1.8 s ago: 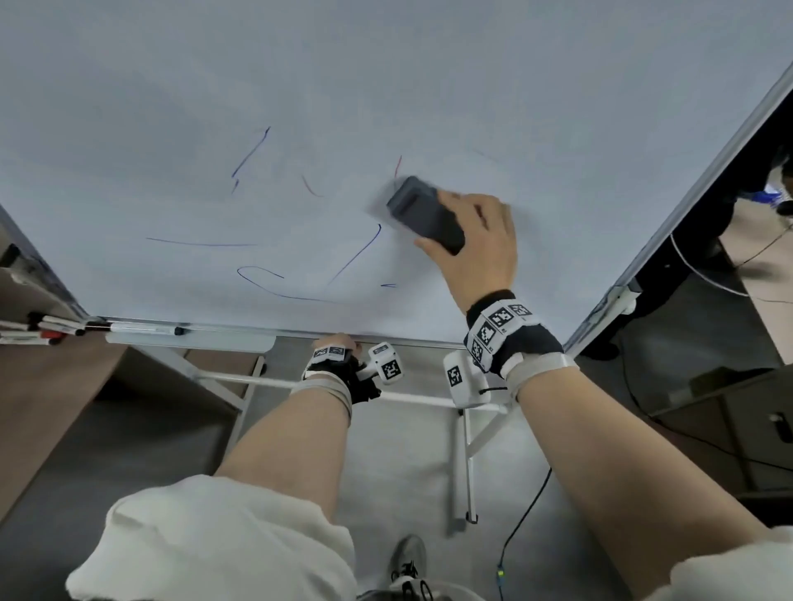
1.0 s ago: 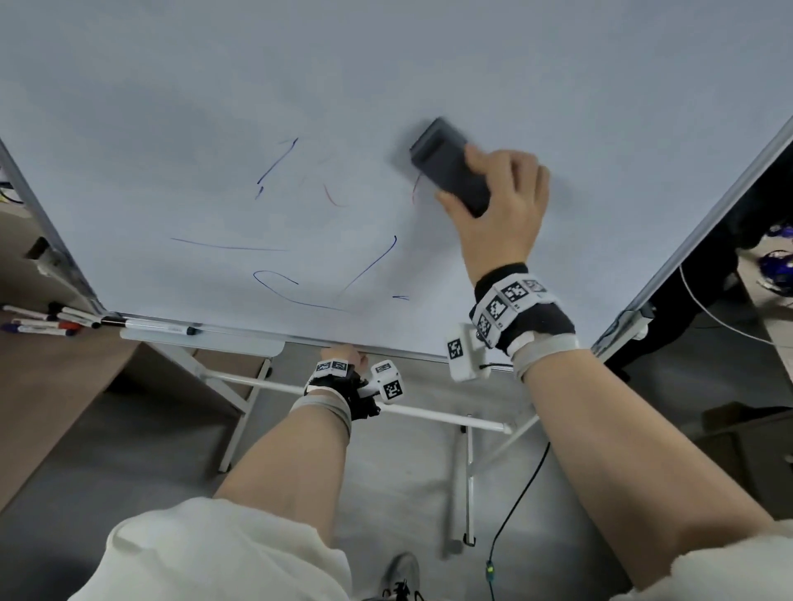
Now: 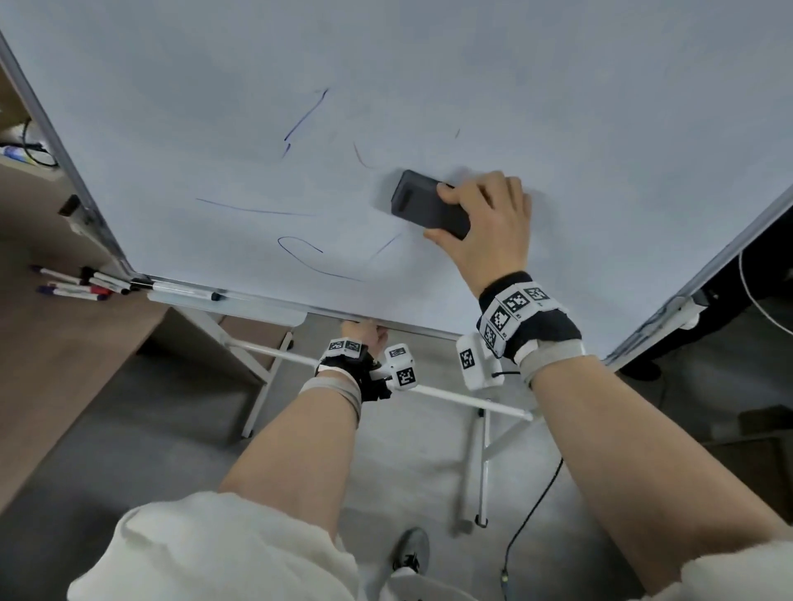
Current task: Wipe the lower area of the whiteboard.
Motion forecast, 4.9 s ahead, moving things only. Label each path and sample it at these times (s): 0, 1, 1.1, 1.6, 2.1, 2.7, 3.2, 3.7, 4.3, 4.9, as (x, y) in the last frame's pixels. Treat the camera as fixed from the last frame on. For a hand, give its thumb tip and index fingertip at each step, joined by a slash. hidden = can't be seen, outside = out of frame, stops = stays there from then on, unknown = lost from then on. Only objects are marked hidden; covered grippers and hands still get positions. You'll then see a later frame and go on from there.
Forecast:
dark gray board eraser: (431, 204) (516, 249) (517, 201) (406, 179) (429, 167) (365, 258) (355, 246) (350, 275) (319, 257) (250, 207)
left hand: (373, 316)/(380, 320) (392, 331)/(381, 334) (392, 336)/(381, 336) (347, 339)/(335, 335) (356, 356)/(338, 343) (336, 324)/(327, 321) (327, 323)/(325, 329) (293, 324)/(297, 327) (289, 312)/(282, 325) (279, 320)/(279, 328)
right hand: (431, 240)/(450, 202) (505, 279)/(535, 252) (505, 235)/(538, 202) (405, 209)/(425, 168) (427, 193)/(450, 151) (367, 284)/(372, 243) (362, 271)/(367, 230) (356, 300)/(358, 263) (330, 285)/(327, 249) (267, 240)/(257, 201)

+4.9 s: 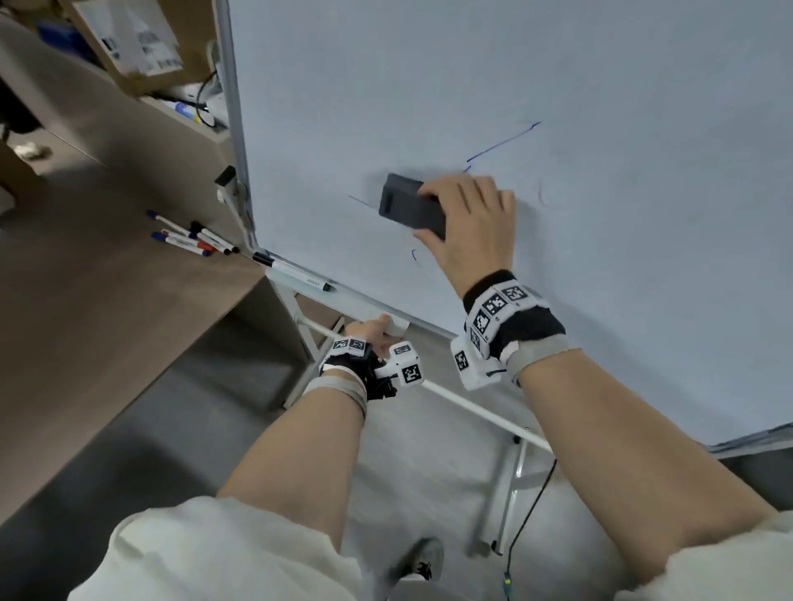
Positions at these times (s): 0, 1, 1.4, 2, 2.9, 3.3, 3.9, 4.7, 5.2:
dark gray board eraser: (415, 206) (333, 169) (373, 201) (521, 177) (490, 152) (538, 161) (577, 183) (443, 226) (406, 268)
left hand: (387, 314)/(381, 321) (349, 327)/(346, 319) (352, 318)/(347, 310) (427, 314)/(413, 315) (428, 329)/(413, 331) (421, 349)/(412, 329) (425, 356)/(416, 333) (380, 346)/(376, 337) (359, 319)/(358, 322)
right hand: (420, 240)/(426, 201) (344, 197)/(341, 162) (379, 230)/(380, 197) (513, 207)/(535, 172) (480, 187)/(506, 156) (523, 194)/(556, 169) (561, 205)/(601, 188) (436, 252)/(463, 215) (393, 285)/(423, 263)

